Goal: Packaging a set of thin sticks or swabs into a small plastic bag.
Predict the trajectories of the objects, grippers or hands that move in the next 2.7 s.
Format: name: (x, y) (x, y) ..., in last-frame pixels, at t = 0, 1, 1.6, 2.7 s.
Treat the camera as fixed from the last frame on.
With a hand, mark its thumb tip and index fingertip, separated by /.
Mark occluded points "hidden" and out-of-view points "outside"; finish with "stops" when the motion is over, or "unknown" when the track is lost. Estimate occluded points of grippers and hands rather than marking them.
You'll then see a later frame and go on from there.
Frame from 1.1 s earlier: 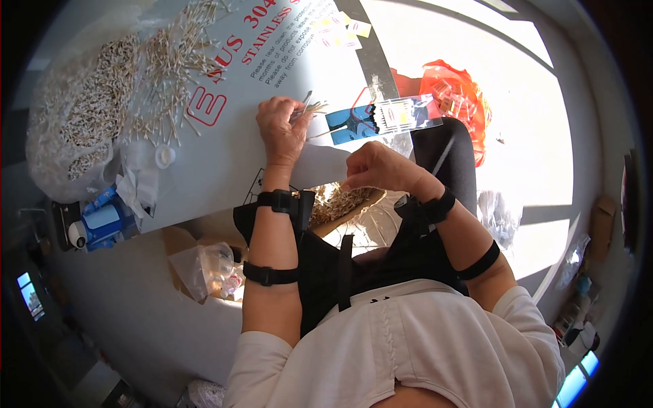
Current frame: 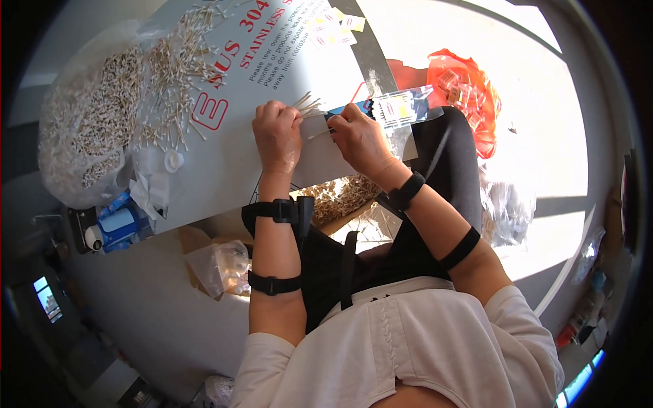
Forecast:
small loose bunch of cotton swabs: (305, 107) (295, 105) (294, 104) (292, 99)
left hand: (299, 120)/(297, 117) (296, 122)/(293, 116) (289, 126)/(284, 127) (287, 103)/(281, 97)

